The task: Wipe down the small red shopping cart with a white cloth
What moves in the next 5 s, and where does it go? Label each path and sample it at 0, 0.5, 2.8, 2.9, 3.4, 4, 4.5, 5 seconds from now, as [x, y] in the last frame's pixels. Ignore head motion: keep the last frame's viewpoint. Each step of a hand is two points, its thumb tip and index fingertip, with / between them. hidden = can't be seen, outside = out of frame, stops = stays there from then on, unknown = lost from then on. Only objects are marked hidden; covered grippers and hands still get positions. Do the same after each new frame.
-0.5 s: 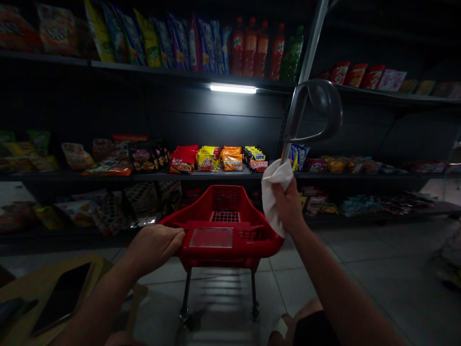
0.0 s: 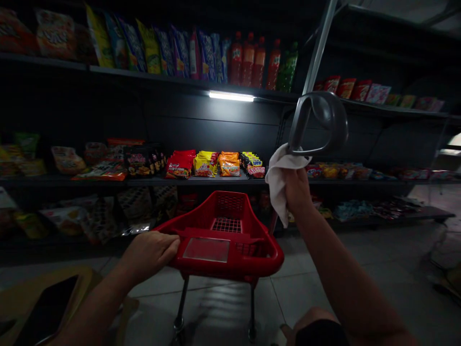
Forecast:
small red shopping cart: [222, 238] [222, 238] [245, 243] [242, 241] [243, 235] [239, 234] [240, 230] [242, 228]
white cloth: [281, 175] [286, 178] hidden [242, 256] [248, 251] [274, 248] [231, 252] [223, 245]
left hand: [176, 241]/[168, 255] [178, 238]/[168, 252] [202, 226]/[207, 230] [207, 235]/[207, 245] [201, 227]/[194, 244] [192, 223]/[186, 240] [188, 223]/[183, 236] [207, 213]/[206, 206]

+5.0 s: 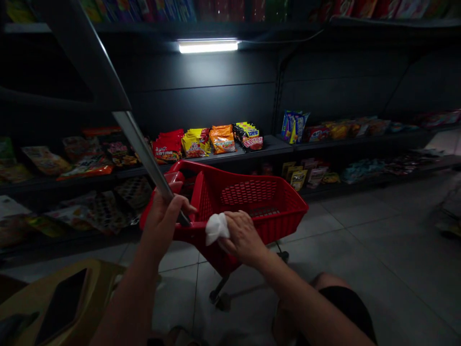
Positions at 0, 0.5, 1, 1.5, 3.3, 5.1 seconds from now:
small red shopping cart: [230, 210] [229, 216] [221, 209] [205, 223] [203, 219] [218, 221]
white cloth: [217, 228] [296, 219] [197, 226] [276, 214] [209, 244] hidden
left hand: [181, 199]/[180, 190] [169, 194]/[167, 204] [168, 194]/[167, 203] [149, 199]/[147, 211] [157, 197]/[162, 206] [167, 194]/[169, 203]
right hand: [227, 235]/[227, 217] [300, 217]/[294, 213] [193, 233]/[190, 220] [281, 214]/[277, 207] [203, 258]/[197, 250] unknown

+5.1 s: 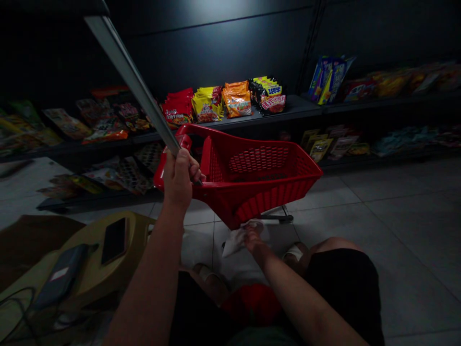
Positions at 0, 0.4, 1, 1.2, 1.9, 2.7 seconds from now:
small red shopping cart: [241, 181] [242, 177] [241, 175] [236, 178] [241, 178] [250, 177]
white cloth: hidden [230, 232] [232, 223] [262, 250] [250, 205] [281, 197]
left hand: [185, 147]/[188, 159] [187, 148]/[190, 159] [185, 148]/[186, 159] [177, 150]/[179, 161] [184, 152]/[185, 163] [193, 148]/[201, 163]

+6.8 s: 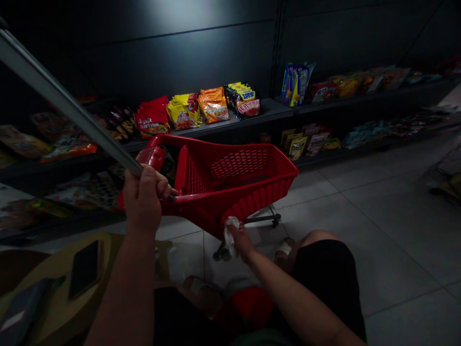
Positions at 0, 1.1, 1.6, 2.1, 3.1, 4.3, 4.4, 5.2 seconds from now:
small red shopping cart: [216, 187] [206, 191] [205, 189] [211, 190] [205, 191] [193, 193] [189, 195] [180, 194]
white cloth: [230, 233] [245, 221] [203, 217] [262, 203] [219, 222] [262, 200] [268, 197] [225, 218]
left hand: [152, 167]/[150, 175] [147, 169]/[148, 176] [133, 171]/[135, 173] [213, 201]/[220, 188] [209, 200]/[208, 198] [199, 207]/[196, 205] [194, 209]/[192, 208] [185, 209]/[184, 208]
right hand: [233, 224]/[235, 221] [247, 215]/[251, 216] [200, 228]/[199, 217] [258, 206]/[264, 197] [230, 227]/[223, 217] unknown

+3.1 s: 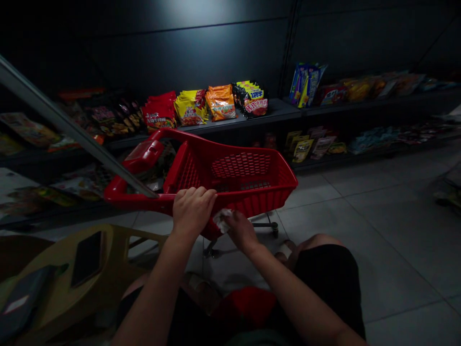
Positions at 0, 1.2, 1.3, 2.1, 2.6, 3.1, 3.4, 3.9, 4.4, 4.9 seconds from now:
small red shopping cart: [212, 187] [200, 188] [196, 191] [187, 189] [197, 189] [208, 183] [204, 186] [198, 189] [193, 194] [192, 196]
white cloth: [223, 220] [267, 200] [274, 198] [229, 216] [199, 229] [206, 198] [267, 203] [255, 226] [259, 216] [268, 185]
left hand: [216, 196]/[215, 195] [206, 203]/[202, 202] [201, 205]/[198, 204] [192, 204]/[190, 204] [193, 202]/[196, 201] [196, 192]/[193, 196] [193, 187]/[190, 194] [223, 199]/[218, 207] [210, 208]/[205, 217] [205, 214]/[201, 223]

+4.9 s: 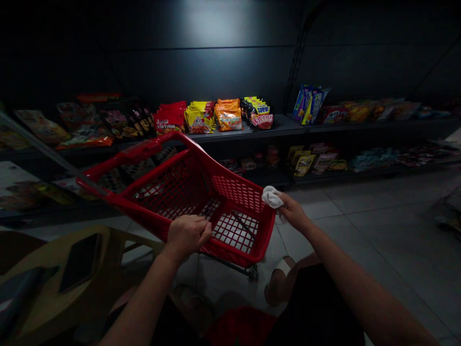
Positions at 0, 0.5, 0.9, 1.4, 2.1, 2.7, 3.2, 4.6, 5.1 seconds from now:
small red shopping cart: [197, 204] [204, 212] [208, 219] [220, 225] [229, 228] [225, 216] [222, 208] [227, 208] [227, 207]
white cloth: [272, 198] [267, 208] [268, 224] [256, 212] [239, 304] [205, 251] [198, 216] [196, 208] [196, 206]
left hand: [209, 224]/[203, 232] [204, 237]/[197, 246] [196, 234]/[190, 246] [189, 215]/[177, 187] [189, 206]/[175, 190] unknown
right hand: [276, 205]/[270, 196] [269, 209]/[260, 202] [271, 228]/[262, 218] [260, 210]/[250, 202] [246, 300]/[232, 298] [204, 254]/[201, 244] [197, 221]/[195, 215] [199, 208]/[195, 203] [192, 200]/[192, 200]

